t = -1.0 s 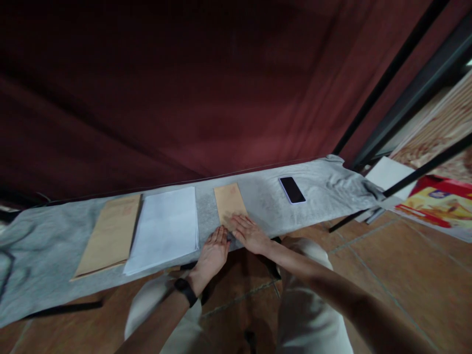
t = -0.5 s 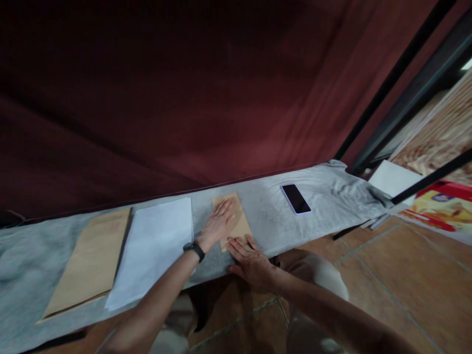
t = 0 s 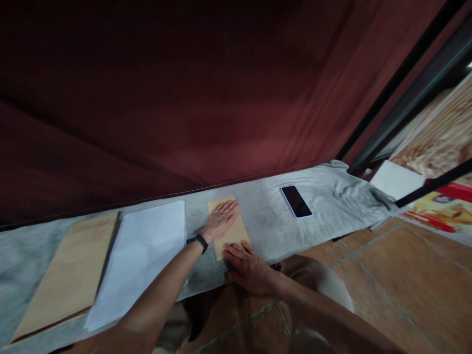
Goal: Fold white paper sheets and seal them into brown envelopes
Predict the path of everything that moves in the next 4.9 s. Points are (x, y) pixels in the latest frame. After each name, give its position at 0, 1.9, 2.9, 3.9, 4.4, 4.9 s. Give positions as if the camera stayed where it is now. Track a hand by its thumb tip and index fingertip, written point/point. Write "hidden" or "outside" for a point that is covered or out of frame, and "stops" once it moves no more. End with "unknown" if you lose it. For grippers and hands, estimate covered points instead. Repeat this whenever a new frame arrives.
brown envelope: (228, 226) (228, 226) (228, 226) (223, 215) (220, 224) (222, 223)
left hand: (234, 216)/(238, 206) (229, 259)/(234, 247) (220, 262)/(232, 250) (222, 240)/(210, 224) (213, 248)/(211, 232) (226, 209)/(225, 199)

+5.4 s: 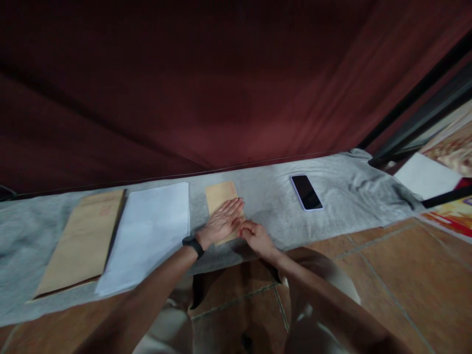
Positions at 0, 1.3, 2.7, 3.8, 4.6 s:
brown envelope: (225, 207) (225, 207) (225, 207) (209, 189) (222, 210)
left hand: (241, 220)/(244, 205) (229, 230)/(232, 215) (242, 247)/(244, 228) (208, 206)/(209, 214) (232, 235)/(229, 238)
right hand: (244, 231)/(237, 237) (239, 246)/(231, 240) (249, 226)/(244, 230) (244, 216)/(240, 217) (242, 228)/(238, 227)

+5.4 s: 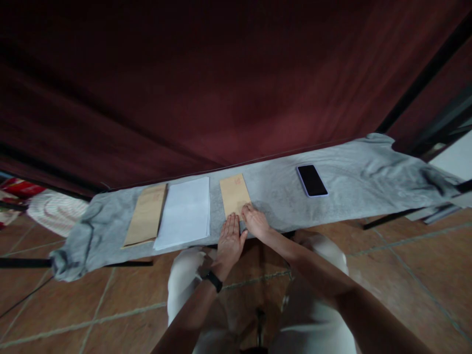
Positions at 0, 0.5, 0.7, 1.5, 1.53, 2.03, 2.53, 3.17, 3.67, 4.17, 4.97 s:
left hand: (245, 232)/(239, 216) (245, 234)/(233, 219) (245, 234)/(233, 219) (237, 238)/(235, 221) (237, 238)/(235, 221) (237, 238)/(234, 221) (235, 232)/(235, 221) (232, 223)/(232, 216) (233, 213)/(232, 210) (246, 224)/(247, 224) (232, 224)/(231, 218)
right hand: (243, 214)/(241, 214) (253, 212)/(253, 212) (257, 211)/(254, 211) (241, 232)/(242, 218) (241, 232)/(242, 218) (241, 231)/(245, 217) (244, 231)/(247, 218) (245, 229)/(245, 216) (247, 222)/(245, 212) (247, 221)/(244, 225) (252, 219)/(256, 222)

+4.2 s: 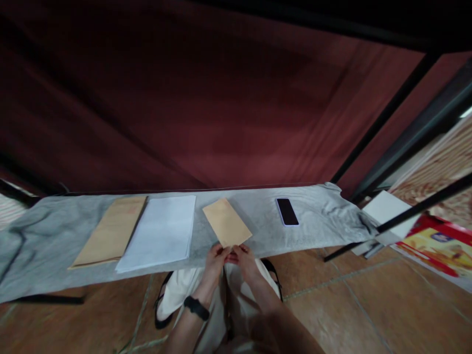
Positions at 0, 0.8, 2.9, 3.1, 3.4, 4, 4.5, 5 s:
left hand: (232, 245)/(231, 246) (216, 246)/(215, 239) (229, 238)/(231, 240) (227, 242)/(227, 249) (230, 254)/(229, 243) (227, 261)/(216, 244) (216, 257)/(215, 245) (218, 239)/(216, 229)
right hand: (233, 243)/(228, 247) (237, 241)/(239, 245) (230, 246)/(223, 240) (229, 254)/(224, 242) (231, 257)/(224, 243) (237, 256)/(235, 241) (224, 259)/(222, 246) (226, 251)/(224, 238)

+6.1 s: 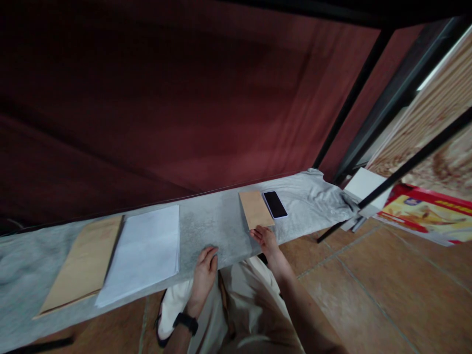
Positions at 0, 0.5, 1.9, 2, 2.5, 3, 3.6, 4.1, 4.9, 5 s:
white paper sheet: (144, 252) (144, 252) (144, 252) (144, 252) (142, 251) (142, 252) (180, 243) (212, 239) (211, 234) (211, 234)
left hand: (215, 258)/(219, 251) (206, 263)/(209, 251) (166, 282)/(159, 271) (166, 284)/(161, 272) (154, 284)/(159, 283) (153, 283)/(152, 284) (197, 274)/(202, 271) (206, 277)/(216, 260) (222, 241)/(220, 228) (221, 230)/(220, 220)
right hand: (257, 225)/(258, 229) (258, 237)/(252, 239) (223, 259)/(220, 245) (223, 259)/(220, 245) (223, 259)/(221, 245) (223, 259)/(221, 245) (228, 241)/(223, 240) unknown

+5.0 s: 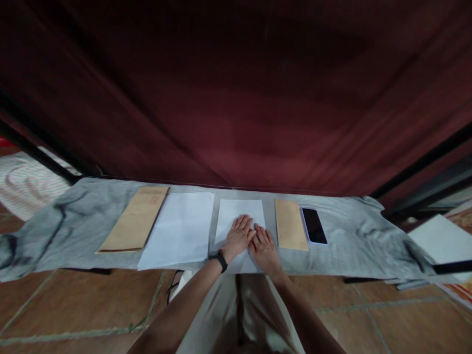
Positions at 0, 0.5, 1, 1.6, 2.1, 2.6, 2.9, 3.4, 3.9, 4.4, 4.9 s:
white paper sheet: (241, 232) (241, 232) (241, 232) (241, 232) (241, 232) (241, 232) (241, 235) (241, 239) (242, 244) (242, 241) (243, 229)
left hand: (253, 233)/(252, 221) (236, 220)/(231, 209) (234, 220)/(230, 209) unknown
right hand: (251, 243)/(250, 231) (251, 239)/(250, 228) (244, 216)/(247, 207) (245, 245)/(246, 231) (247, 246)/(249, 232) (260, 266)/(257, 249) (274, 270)/(262, 258) (274, 260)/(268, 257) (272, 266)/(261, 257) (269, 264)/(259, 258) (265, 239)/(265, 243)

